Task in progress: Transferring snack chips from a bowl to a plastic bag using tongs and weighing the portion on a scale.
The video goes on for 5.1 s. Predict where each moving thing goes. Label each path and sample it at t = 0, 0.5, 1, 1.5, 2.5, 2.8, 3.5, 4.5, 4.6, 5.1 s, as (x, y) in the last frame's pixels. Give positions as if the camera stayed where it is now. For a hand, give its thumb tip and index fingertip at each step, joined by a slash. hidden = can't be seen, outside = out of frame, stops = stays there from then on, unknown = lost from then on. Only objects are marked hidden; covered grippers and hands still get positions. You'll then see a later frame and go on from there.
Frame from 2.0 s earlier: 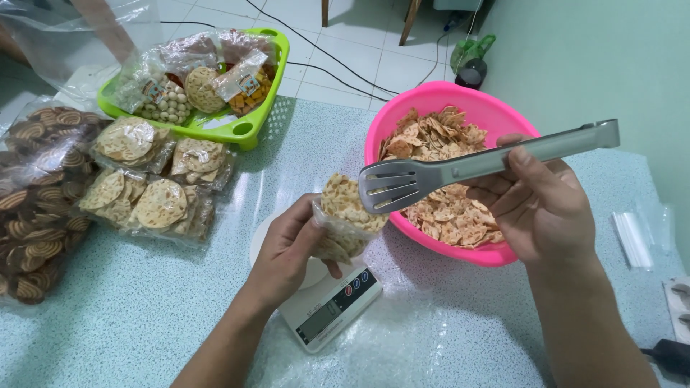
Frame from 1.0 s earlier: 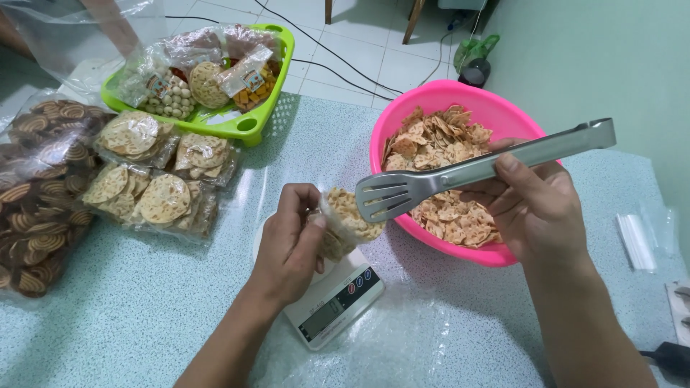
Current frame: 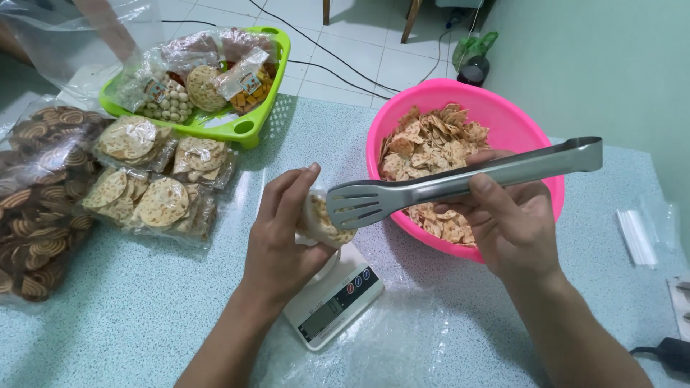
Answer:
metal tongs: (458, 183) (457, 192) (461, 201) (462, 201) (505, 128) (519, 131) (525, 146) (508, 144) stops
small clear plastic bag of chips: (320, 221) (304, 209) (315, 220) (319, 222) (293, 248) (293, 248) (306, 217) (363, 344) (363, 344) (379, 366)
left hand: (332, 238)/(315, 169) (331, 225)/(299, 172) (341, 233)/(313, 180) (340, 220)/(330, 186) (280, 206)/(277, 193) (298, 256)/(330, 231) (276, 203)/(269, 197) (322, 216)/(315, 210) (344, 267)/(352, 257) outside/(410, 347)
right hand: (478, 181)/(468, 159) (467, 194)/(458, 172) (457, 206)/(450, 183) (458, 207)/(457, 180) (562, 127)/(525, 120) (548, 121)/(526, 130) (499, 152)/(527, 114) (522, 139)/(538, 126) (529, 131)/(542, 119) (533, 130)/(538, 122)

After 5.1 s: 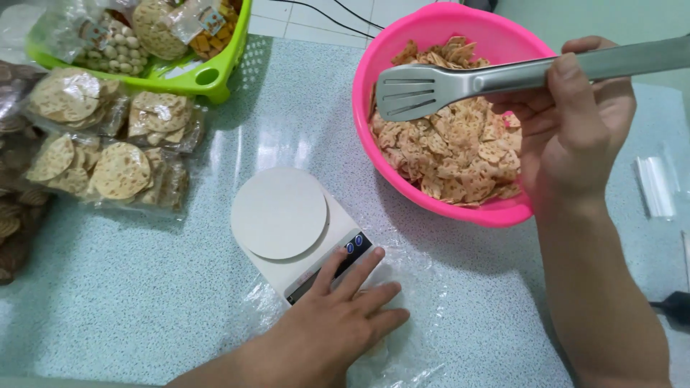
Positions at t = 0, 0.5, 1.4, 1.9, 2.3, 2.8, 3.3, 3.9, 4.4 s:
metal tongs: (528, 74) (534, 82) (546, 72) (512, 127) (479, 157) (499, 158) (473, 160) (522, 56) (509, 63)
small clear plastic bag of chips: (371, 340) (386, 351) (317, 202) (319, 215) (322, 223) (321, 228) (307, 232) (297, 220) (269, 205)
left hand: (359, 362)/(405, 315) (370, 360)/(376, 330) (312, 197)/(298, 172) (305, 235)/(318, 196) (310, 234)/(309, 193) (340, 245)/(332, 201) (343, 248)/(327, 205) (296, 202)/(307, 185) (252, 179)/(244, 140)
right hand: (563, 60)/(568, 49) (519, 70)/(537, 62) (558, 62)/(563, 47) (549, 129)/(554, 92) (494, 163)/(499, 123) (520, 162)/(527, 117) (503, 165)/(518, 120) (607, 53)/(606, 26) (565, 48)/(568, 35)

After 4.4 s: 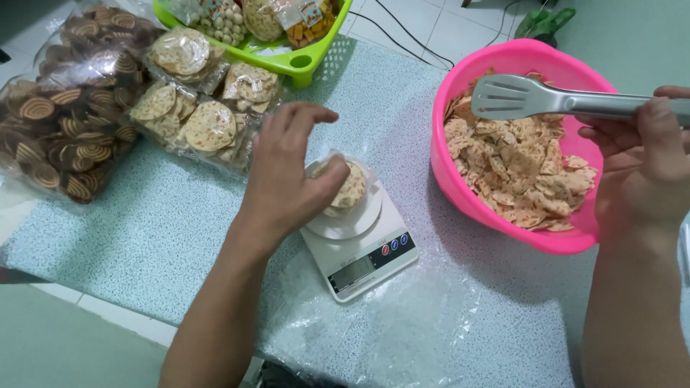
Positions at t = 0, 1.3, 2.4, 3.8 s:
metal tongs: (593, 105) (666, 111) (662, 112) (660, 111)
small clear plastic bag of chips: (344, 185) (354, 167) (321, 158) (338, 170)
left hand: (338, 158)/(336, 123) (330, 133)/(337, 157) (312, 130)/(321, 138) (327, 157)/(335, 140)
right hand: (656, 100)/(657, 90) (664, 97)/(688, 93) (672, 97)/(682, 98) (659, 100)/(685, 87)

